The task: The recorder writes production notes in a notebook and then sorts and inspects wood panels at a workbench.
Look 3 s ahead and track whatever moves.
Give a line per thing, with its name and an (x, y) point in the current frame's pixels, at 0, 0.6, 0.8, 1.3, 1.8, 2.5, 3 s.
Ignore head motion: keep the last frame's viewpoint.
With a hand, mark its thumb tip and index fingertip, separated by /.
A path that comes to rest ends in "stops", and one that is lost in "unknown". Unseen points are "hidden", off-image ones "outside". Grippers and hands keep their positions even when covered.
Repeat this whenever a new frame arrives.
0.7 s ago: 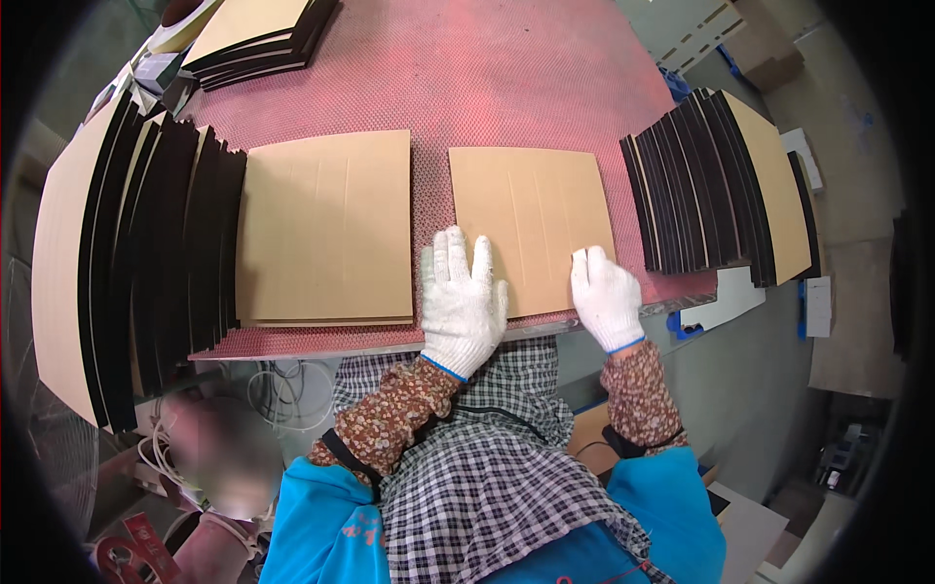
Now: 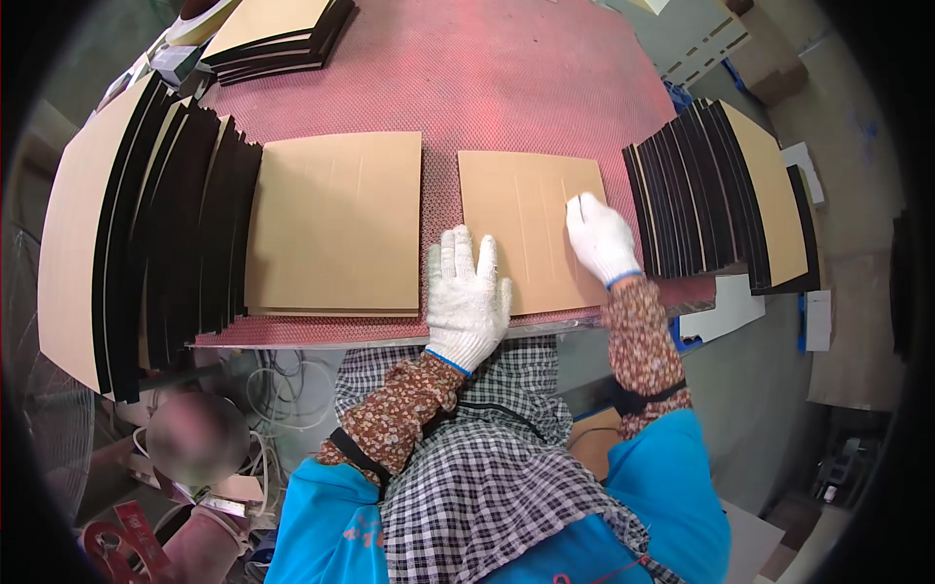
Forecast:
small thin piece of sandpaper: (580, 204) (573, 281) (566, 231) (560, 194) (558, 292) (534, 169) (551, 275)
right hand: (573, 204)/(581, 211) (561, 285)/(569, 290) (553, 237)/(560, 239) (553, 193)/(562, 198) (548, 297)/(554, 300) (519, 174)/(530, 177) (539, 279)/(551, 283)

